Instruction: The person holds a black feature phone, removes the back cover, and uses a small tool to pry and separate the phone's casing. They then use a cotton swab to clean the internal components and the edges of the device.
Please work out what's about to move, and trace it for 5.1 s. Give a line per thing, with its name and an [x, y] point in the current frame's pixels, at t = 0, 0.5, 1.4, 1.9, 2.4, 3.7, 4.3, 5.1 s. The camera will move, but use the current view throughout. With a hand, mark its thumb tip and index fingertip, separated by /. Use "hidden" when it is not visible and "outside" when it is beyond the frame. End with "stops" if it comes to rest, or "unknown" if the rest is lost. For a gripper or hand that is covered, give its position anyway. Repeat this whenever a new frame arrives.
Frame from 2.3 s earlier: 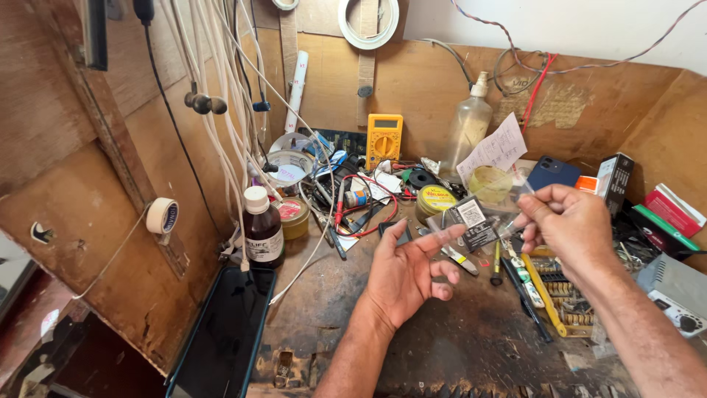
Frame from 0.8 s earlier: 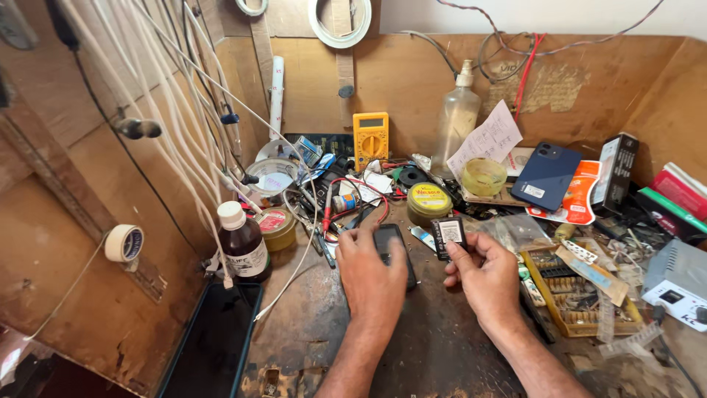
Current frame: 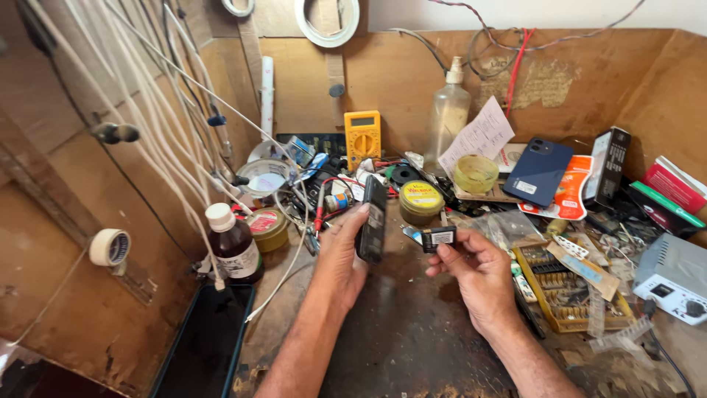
black feature phone: [372, 219] [377, 230] [376, 238] [373, 238] [370, 240] [392, 229] [389, 234] [370, 232]
flat black phone battery: [440, 238] [434, 238] [381, 246] [371, 247] [364, 250] [392, 238] [390, 243] hidden
left hand: [364, 206]/[374, 203] [353, 218]/[374, 200] [353, 221]/[375, 202] [352, 223]/[371, 205] [351, 226]/[367, 207] [379, 208]/[395, 204] [378, 213]/[395, 208] [362, 210]/[374, 211]
right hand: [441, 247]/[438, 240] [439, 243]/[436, 224] [392, 246]/[388, 226] [376, 251]/[377, 224] [370, 257]/[375, 225] [404, 215]/[395, 227] [403, 216]/[394, 226] [413, 213]/[398, 223]

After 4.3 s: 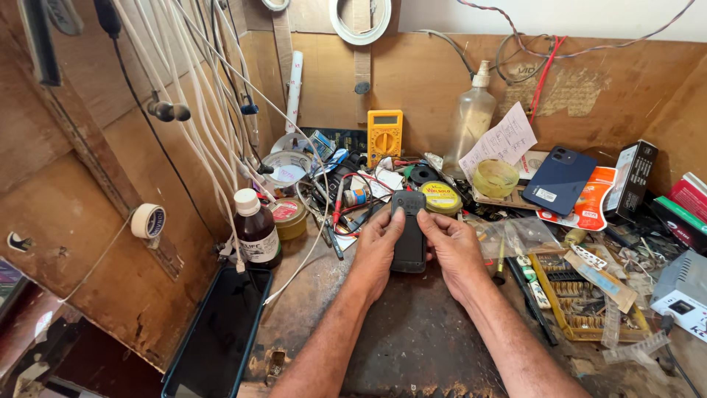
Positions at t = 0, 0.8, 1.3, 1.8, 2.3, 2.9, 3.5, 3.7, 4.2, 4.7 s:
black feature phone: [408, 231] [388, 228] [399, 227] stops
left hand: [400, 210]/[416, 206] [382, 206]/[394, 208] [408, 242]/[392, 194] [408, 246]/[393, 194] [408, 247]/[393, 195] [409, 247]/[394, 195] [409, 248]/[393, 196] [411, 248]/[397, 195] [408, 248]/[392, 195] [407, 248]/[391, 195]

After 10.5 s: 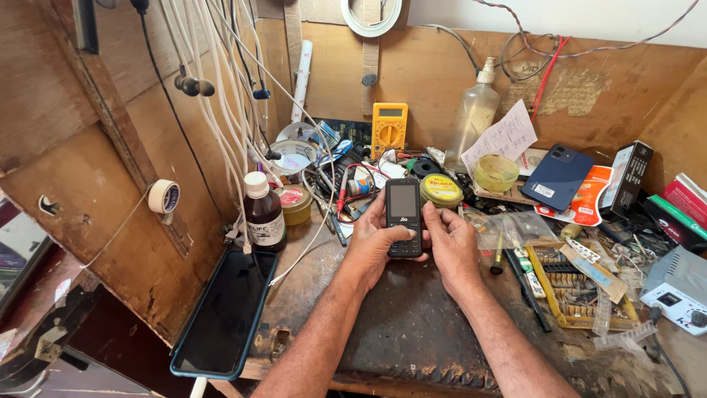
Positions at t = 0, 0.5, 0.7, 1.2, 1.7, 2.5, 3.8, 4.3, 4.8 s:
black feature phone: [404, 218] [404, 219] [403, 219] [404, 218] [403, 218] [404, 219] [392, 215] [394, 211] [388, 213]
left hand: [410, 234]/[399, 185] [410, 235]/[401, 185] [410, 235]/[399, 184] [411, 235]/[400, 185] [410, 234]/[397, 186] [411, 235]/[400, 185] [388, 210]/[402, 208] [390, 205]/[400, 201] [382, 196]/[400, 198]
right hand: [429, 207]/[418, 220] [429, 206]/[418, 219] [428, 206]/[418, 220] [429, 206]/[418, 220] [430, 207]/[419, 220] [428, 206]/[418, 219] [430, 205]/[414, 217] [435, 203]/[421, 211] [485, 203]/[488, 207]

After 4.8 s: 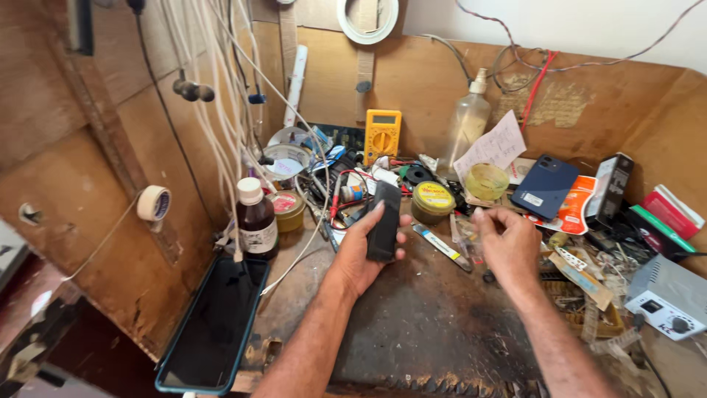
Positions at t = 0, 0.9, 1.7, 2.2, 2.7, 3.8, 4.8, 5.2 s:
black feature phone: [383, 222] [392, 236] [403, 239] [402, 237] [402, 234] [400, 227] [400, 235] [403, 233]
flat black phone battery: [382, 230] [391, 243] [401, 248] [400, 249] [401, 246] [393, 239] stops
small gold screwdriver: [488, 273] hidden [442, 215] [427, 216] [427, 215] [433, 220] [441, 228] [451, 224]
left hand: [378, 206]/[395, 208] [378, 206]/[405, 213] [390, 209]/[418, 225] [389, 212]/[419, 226] [392, 209]/[417, 225] [394, 210]/[415, 229] stops
right hand: [479, 213]/[482, 218] [505, 269]/[506, 268] [459, 218]/[451, 208] [441, 221]/[441, 211] [445, 222]/[439, 213] [443, 229]/[441, 218] [436, 237]/[439, 226] [442, 235]/[442, 225]

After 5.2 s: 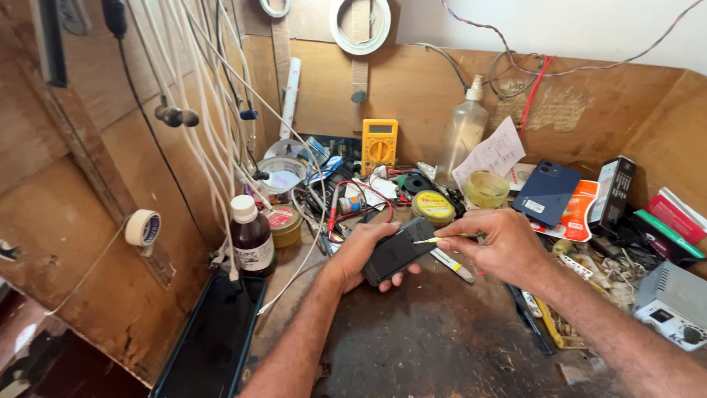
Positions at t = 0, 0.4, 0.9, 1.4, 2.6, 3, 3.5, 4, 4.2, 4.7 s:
black feature phone: [400, 251] [391, 252] [388, 234] [393, 239] [406, 250] [406, 250] hidden hidden hidden hidden
flat black phone battery: [393, 255] [390, 256] [389, 242] [404, 248] [560, 260] [543, 230] [482, 204] [448, 213] [441, 219] [449, 212]
small clear plastic bag: [515, 239] [515, 239] [515, 239] [515, 239] [515, 239] [486, 226] [450, 276] [437, 277] [432, 275] [425, 281]
small gold screwdriver: [451, 237] [443, 237] [442, 195] [424, 230] [584, 260] [573, 202] [527, 187] [477, 198] [469, 202] [476, 193]
left hand: [395, 222]/[417, 241] [392, 221]/[414, 240] [381, 212]/[409, 219] [383, 219]/[402, 209] [473, 243]/[464, 248] [454, 196]/[461, 188] [437, 215]/[443, 226] [417, 221]/[426, 229] [411, 218]/[421, 226] [414, 223]/[421, 232]
right hand: [443, 246]/[442, 235] [440, 244]/[436, 234] [446, 209]/[444, 213] [401, 249]/[422, 232] [571, 245]/[567, 253] [547, 217]/[536, 212] [481, 200]/[485, 182] [446, 206]/[449, 195] [441, 212]/[441, 198] [446, 205]/[448, 196]

